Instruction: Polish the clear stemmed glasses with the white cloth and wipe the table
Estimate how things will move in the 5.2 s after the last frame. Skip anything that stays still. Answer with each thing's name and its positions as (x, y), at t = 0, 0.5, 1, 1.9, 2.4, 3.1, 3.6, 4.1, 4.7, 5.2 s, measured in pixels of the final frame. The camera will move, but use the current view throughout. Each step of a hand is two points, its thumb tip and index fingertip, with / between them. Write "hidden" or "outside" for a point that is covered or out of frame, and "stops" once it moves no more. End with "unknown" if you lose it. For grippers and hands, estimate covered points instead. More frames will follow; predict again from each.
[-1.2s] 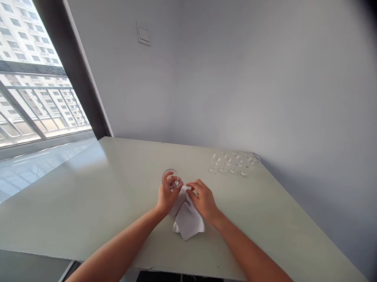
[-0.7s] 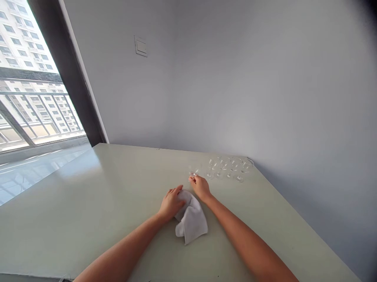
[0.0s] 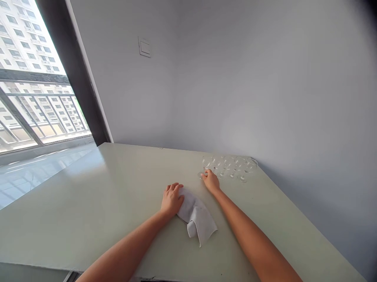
white cloth: (197, 216) (192, 218) (168, 216) (139, 176) (131, 164) (72, 194) (163, 227) (126, 232) (175, 214) (185, 169)
left hand: (181, 197)/(184, 188) (178, 190)/(180, 177) (150, 185)/(156, 171) unknown
right hand: (203, 175)/(203, 177) (200, 211)/(200, 207) (179, 226)/(174, 221) (196, 196)/(194, 200) (193, 202)/(192, 205) (182, 223)/(180, 226) (182, 237)/(179, 240) unknown

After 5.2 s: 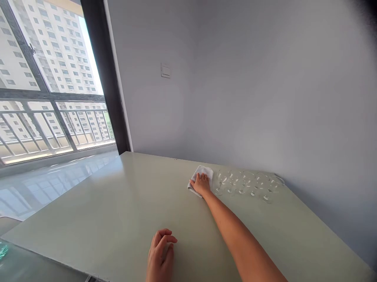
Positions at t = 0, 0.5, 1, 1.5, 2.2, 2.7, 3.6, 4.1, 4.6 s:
white cloth: (200, 181) (213, 241) (302, 251) (203, 255) (197, 241) stops
clear stemmed glass: (221, 183) (221, 183) (221, 183) (221, 183) (191, 172) (148, 166) stops
clear stemmed glass: (233, 183) (233, 183) (233, 183) (233, 183) (233, 183) (233, 183) (233, 182) (184, 176) (144, 173)
left hand: (171, 244)/(175, 245) (171, 242)/(173, 242) (172, 239)/(174, 238) (204, 190)/(204, 183) (192, 177)/(191, 175) (152, 168)/(151, 166) (236, 190)/(232, 180) (189, 180)/(187, 178) (151, 176)/(148, 174)
right hand: (190, 180)/(198, 174) (208, 259)/(202, 229) (280, 242)/(288, 235) (199, 232)/(200, 225) (197, 223)/(194, 220) (197, 222)/(194, 220) (198, 223)/(195, 217) (197, 223)/(194, 219) (198, 224)/(194, 220)

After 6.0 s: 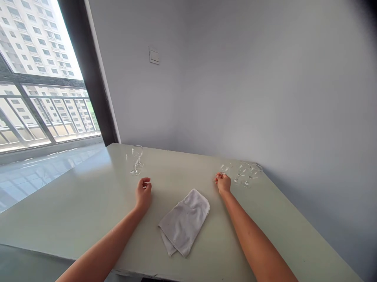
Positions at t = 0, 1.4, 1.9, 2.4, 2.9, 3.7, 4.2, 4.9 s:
clear stemmed glass: (224, 172) (127, 171) stops
clear stemmed glass: (240, 174) (240, 174) (235, 173) (230, 172) (162, 188) (118, 186) (115, 184) (115, 186)
clear stemmed glass: (252, 174) (252, 174) (252, 174) (252, 174) (252, 174) (252, 174) (254, 176) (230, 178)
left hand: (151, 185)/(151, 181) (134, 175)/(134, 178) (132, 178)/(132, 175) (121, 181)/(114, 176) (172, 197)/(175, 195) (126, 189)/(124, 192) (121, 189)/(120, 187) (110, 193)/(110, 190)
right hand: (216, 174)/(217, 174) (233, 183)/(232, 182) unknown

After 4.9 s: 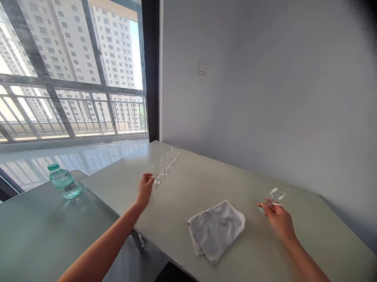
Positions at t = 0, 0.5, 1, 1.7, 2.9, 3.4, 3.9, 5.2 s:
white cloth: (216, 230) (216, 230) (216, 230) (212, 227) (314, 225) outside (216, 223) (270, 226)
clear stemmed glass: (274, 199) (198, 208) (150, 185) stops
left hand: (153, 178)/(153, 176) (205, 219)/(204, 216) (154, 189)/(152, 188) unknown
right hand: (261, 202)/(262, 198) (202, 220)/(201, 199) (224, 214)/(220, 210) (208, 219)/(216, 214) (296, 216)/(297, 209) outside/(292, 263) (210, 234)/(203, 214) (255, 220)/(254, 211)

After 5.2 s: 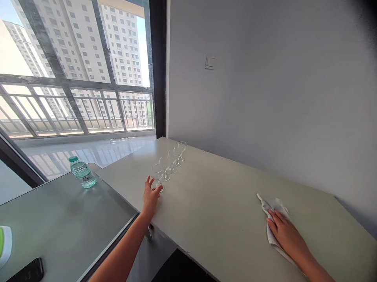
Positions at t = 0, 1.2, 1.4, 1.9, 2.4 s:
white cloth: (277, 223) (223, 202) (216, 211) (226, 215) (221, 217)
clear stemmed glass: (157, 178) (207, 190) (206, 195) (215, 196) (209, 201)
left hand: (161, 184)/(150, 175) (214, 197)/(210, 181) (212, 200)/(213, 186) (216, 200)/(222, 191) (215, 211)/(216, 193)
right hand: (261, 217)/(260, 208) (226, 202)/(222, 194) (214, 209)/(211, 200) (223, 203)/(219, 203) (218, 211)/(217, 214)

